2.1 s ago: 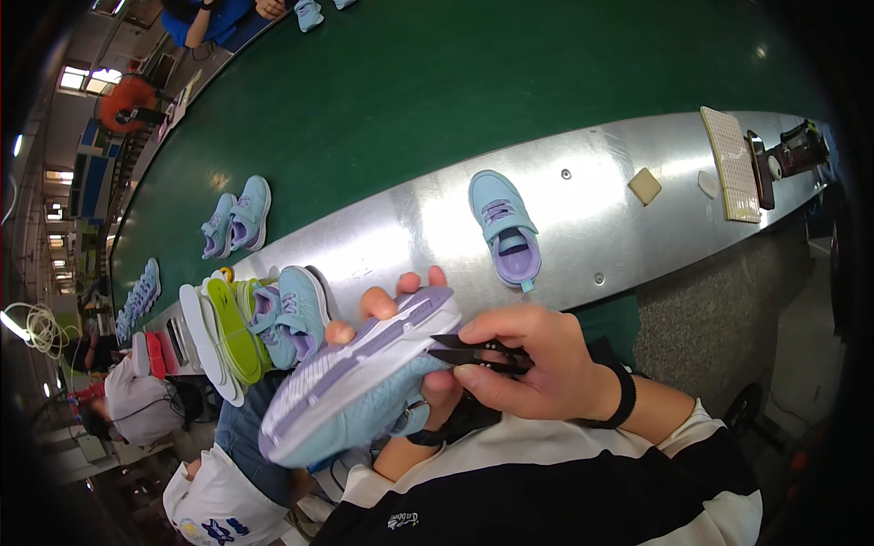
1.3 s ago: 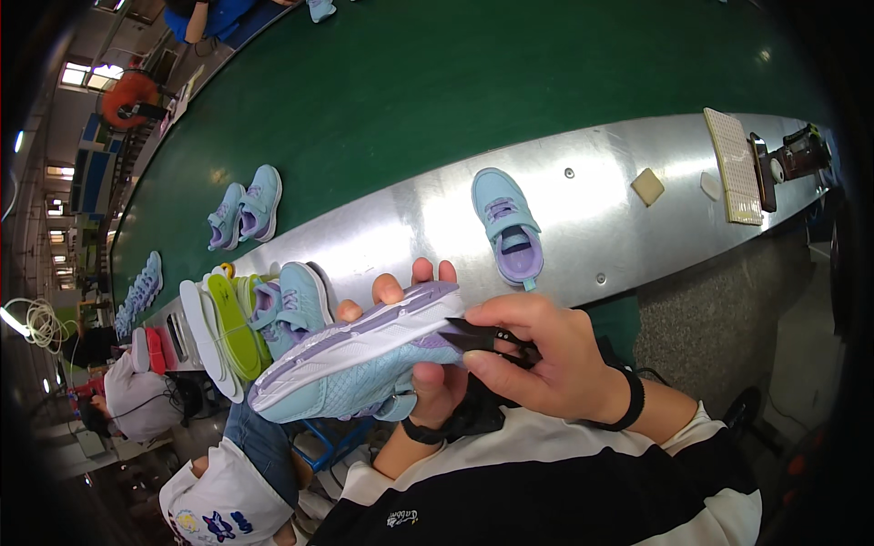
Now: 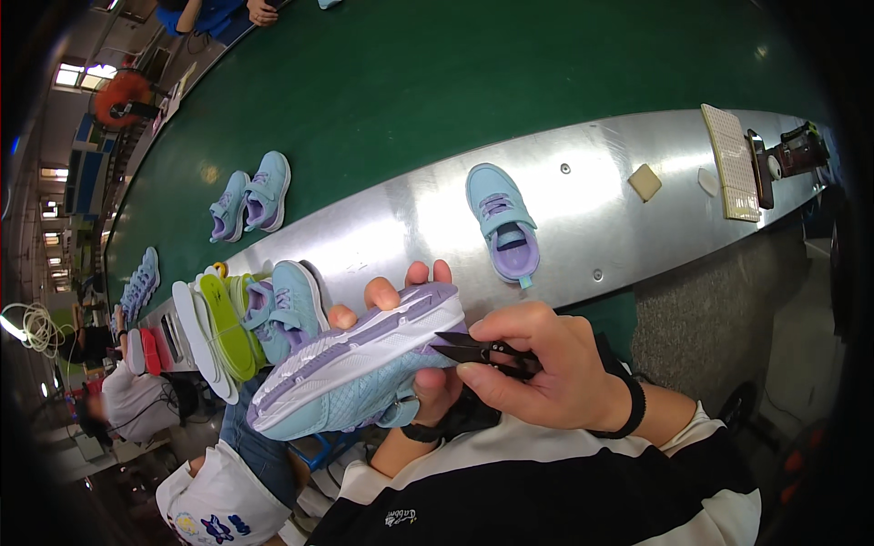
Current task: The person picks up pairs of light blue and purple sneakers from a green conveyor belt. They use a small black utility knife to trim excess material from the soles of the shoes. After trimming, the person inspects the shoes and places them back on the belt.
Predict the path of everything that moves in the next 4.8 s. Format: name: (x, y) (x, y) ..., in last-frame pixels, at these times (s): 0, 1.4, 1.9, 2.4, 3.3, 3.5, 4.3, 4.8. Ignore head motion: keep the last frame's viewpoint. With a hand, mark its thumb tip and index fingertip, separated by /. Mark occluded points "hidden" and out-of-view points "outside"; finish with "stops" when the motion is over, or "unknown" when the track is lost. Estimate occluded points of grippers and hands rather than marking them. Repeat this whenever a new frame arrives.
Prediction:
light blue and purple sneaker: (358, 363) (362, 383) (358, 355) (360, 364) (358, 361) (358, 363) (356, 366) (357, 351)
black thread snips: (485, 352) (481, 353) (484, 343) (486, 348) (486, 346) (487, 350) (469, 344) (469, 313)
left hand: (437, 395)/(357, 316) (449, 375)/(344, 341) (432, 378)/(361, 305) (443, 371)/(348, 322) (435, 384)/(366, 315) (438, 381)/(357, 318) (436, 370)/(353, 321) (423, 372)/(366, 300)
right hand: (470, 382)/(481, 334) (463, 368)/(477, 331) (462, 367)/(483, 325) (474, 368)/(492, 336) (468, 371)/(486, 331) (470, 373)/(489, 332) (454, 362)/(472, 330) (469, 340)/(476, 308)

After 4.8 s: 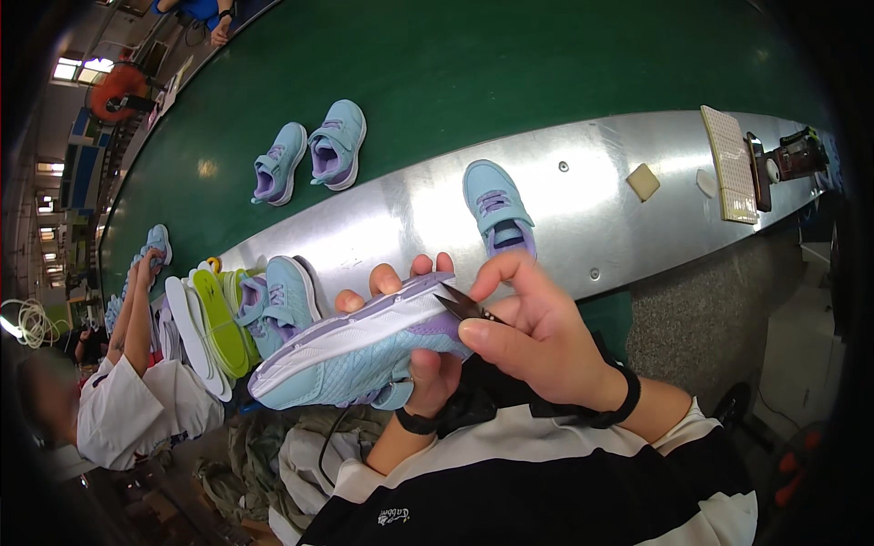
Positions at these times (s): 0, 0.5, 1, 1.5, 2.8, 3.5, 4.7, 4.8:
light blue and purple sneaker: (358, 347) (355, 352) (355, 363) (348, 350) (337, 356) (333, 377) (341, 364) (337, 366)
black thread snips: (471, 308) (485, 339) (478, 334) (475, 337) (458, 345) (452, 351) (458, 335) (453, 341)
left hand: (425, 368)/(366, 295) (427, 374)/(361, 300) (440, 380)/(357, 318) (410, 374)/(355, 299) (399, 378)/(345, 306) (408, 392)/(335, 333) (419, 374)/(348, 320) (415, 374)/(346, 320)
right hand: (472, 335)/(478, 303) (468, 366)/(485, 319) (475, 337)/(481, 297) (458, 361)/(474, 317) (442, 368)/(454, 328) (430, 368)/(448, 331) (441, 358)/(446, 324) (436, 357)/(439, 322)

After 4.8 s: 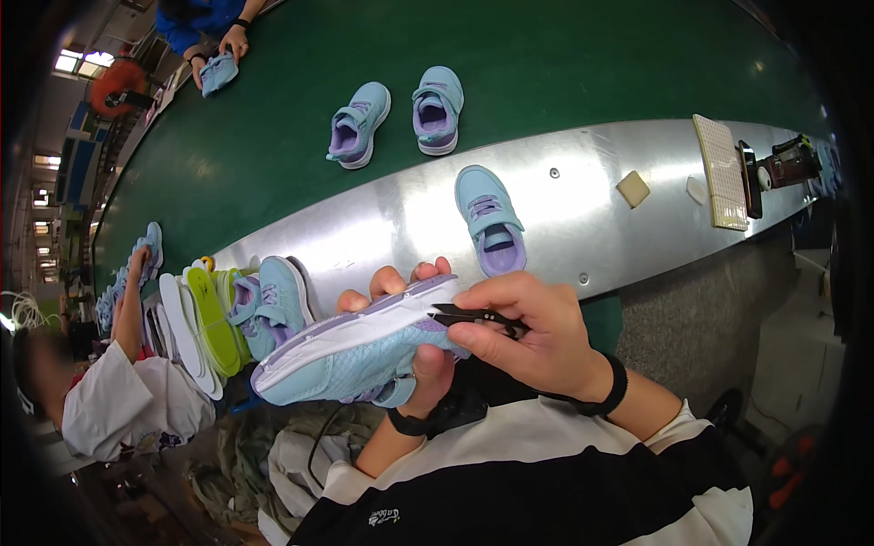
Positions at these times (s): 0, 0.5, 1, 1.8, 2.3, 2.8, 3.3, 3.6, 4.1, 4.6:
light blue and purple sneaker: (358, 345) (361, 311) (381, 283) (402, 286) (388, 290) (449, 302) (411, 289) (394, 282) (380, 282) (393, 275)
black thread snips: (478, 319) (520, 282) (462, 328) (489, 295) (461, 317) (516, 240) (558, 177) (593, 184) (595, 197) (595, 197)
light blue and purple sneaker: (490, 222) (490, 222) (490, 222) (490, 222) (490, 222) (490, 222) (490, 222) (490, 222) (481, 229) (481, 243)
left hand: (441, 352)/(367, 299) (410, 345)/(378, 273) (395, 331)/(412, 289) (379, 309)/(422, 289) (385, 312)/(411, 304) (408, 317)/(460, 323) (392, 315)/(427, 287) (356, 315)/(409, 285) (333, 311)/(400, 268) (366, 307)/(405, 269)
right hand: (460, 336)/(464, 300) (484, 306)/(495, 257) (476, 315)/(466, 306) (449, 323)/(458, 290) (454, 336)/(459, 319) (452, 352)/(449, 346) (549, 197)/(549, 185) (590, 188)/(598, 159) (498, 243)/(503, 200) (501, 270)/(479, 239)

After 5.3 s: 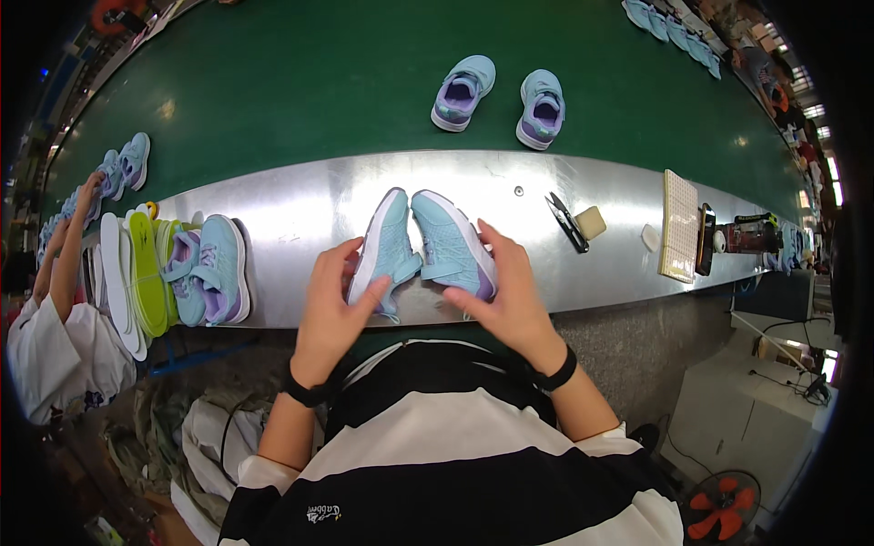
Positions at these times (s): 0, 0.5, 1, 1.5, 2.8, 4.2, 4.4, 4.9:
light blue and purple sneaker: (385, 251) (385, 239) (396, 274) (387, 281) (354, 220) stops
light blue and purple sneaker: (453, 246) (448, 231) (484, 264) (479, 271) (450, 307) (360, 273) (424, 292) (440, 314)
left hand: (380, 281)/(357, 238) (340, 243)/(384, 230) (348, 281)/(360, 239) (340, 291)/(362, 248) (446, 275)/(449, 220) (367, 228)/(378, 206) (397, 231)/(413, 209) (396, 264)/(416, 232)
right hand: (457, 287)/(479, 225) (486, 227)/(447, 215) (526, 245)/(466, 232) (523, 257)/(463, 231) (484, 298)/(444, 267) (391, 377)/(427, 251) (415, 371)/(456, 234) (422, 397)/(451, 239)

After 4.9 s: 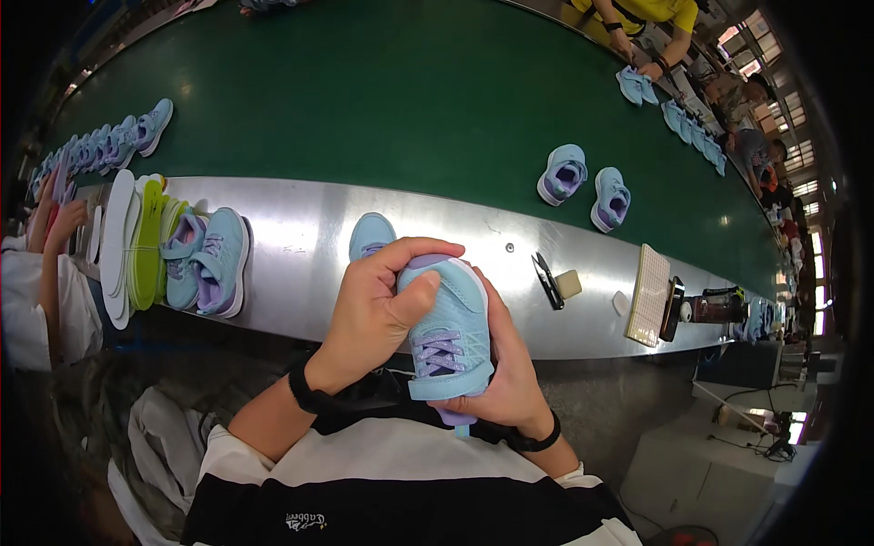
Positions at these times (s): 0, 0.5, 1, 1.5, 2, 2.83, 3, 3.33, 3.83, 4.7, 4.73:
light blue and purple sneaker: (371, 240) (371, 240) (383, 256) (492, 48) (610, 61) stops
light blue and purple sneaker: (447, 334) (435, 282) (423, 272) (527, 52) (628, 72) stops
light blue and purple sneaker: (563, 173) (563, 173) (563, 173) (563, 173) (563, 173) (373, 276) (370, 274) (371, 276) (377, 283) (376, 276) (377, 284)
light blue and purple sneaker: (610, 199) (610, 199) (610, 199) (622, 203) (632, 206) (426, 278) (427, 277) (438, 282) (440, 281) (449, 279) (451, 283)
left hand: (440, 274)/(456, 253) (381, 258)/(372, 207) (349, 290)/(350, 262) (325, 279)/(328, 277) (318, 282)/(323, 282) (360, 311)/(345, 273) (350, 306)/(347, 273) (348, 307)/(361, 276) (372, 317)/(358, 263) (341, 261)/(367, 242) (342, 268)/(366, 245)
right hand: (426, 403)/(479, 267) (440, 312)/(474, 242) (418, 282)/(412, 270) (541, 1)/(567, 7) (607, 190)/(629, 195) (435, 318)/(467, 278) (437, 314)/(448, 280) (452, 306)/(440, 275) (442, 316)/(458, 267) (487, 272)/(463, 245) (486, 280)/(467, 248)

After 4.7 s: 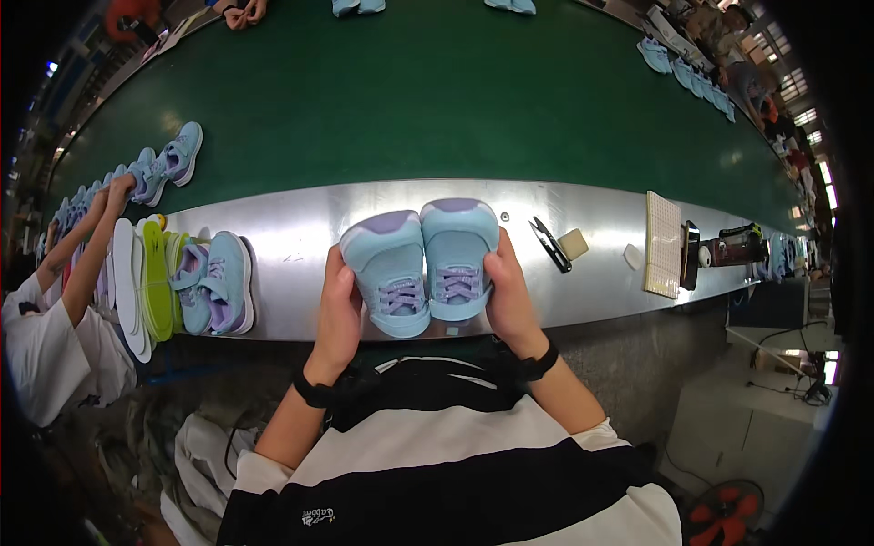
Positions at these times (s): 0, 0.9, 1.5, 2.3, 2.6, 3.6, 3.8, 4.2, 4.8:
light blue and purple sneaker: (388, 272) (401, 295) (414, 247) outside stops
light blue and purple sneaker: (459, 259) (477, 281) (453, 269) outside stops
light blue and purple sneaker: hidden hidden hidden (128, 162) (128, 162) (128, 162) (141, 141) (146, 131) (446, 219)
light blue and purple sneaker: hidden hidden hidden (105, 176) (105, 176) (105, 176) (130, 156) (164, 137) (406, 259)
light blue and purple sneaker: (229, 283) (229, 283) (229, 283) (229, 283) (229, 283) (229, 283) (237, 245) (217, 243) (227, 246)
left hand: (345, 262)/(366, 236) (347, 288)/(371, 257) (371, 276)/(380, 263) (347, 275)/(353, 271) (273, 140)/(270, 132) (151, 176)/(136, 180) (149, 186)/(136, 193) (190, 139)/(179, 145) (270, 272)/(242, 251)
right hand: (487, 251)/(467, 222) (502, 276)/(475, 236) (437, 276)/(424, 263) outside (443, 315)/(437, 300) (473, 269)/(476, 280) (470, 271)/(472, 279) (452, 262)/(457, 267) (448, 254)/(462, 217)

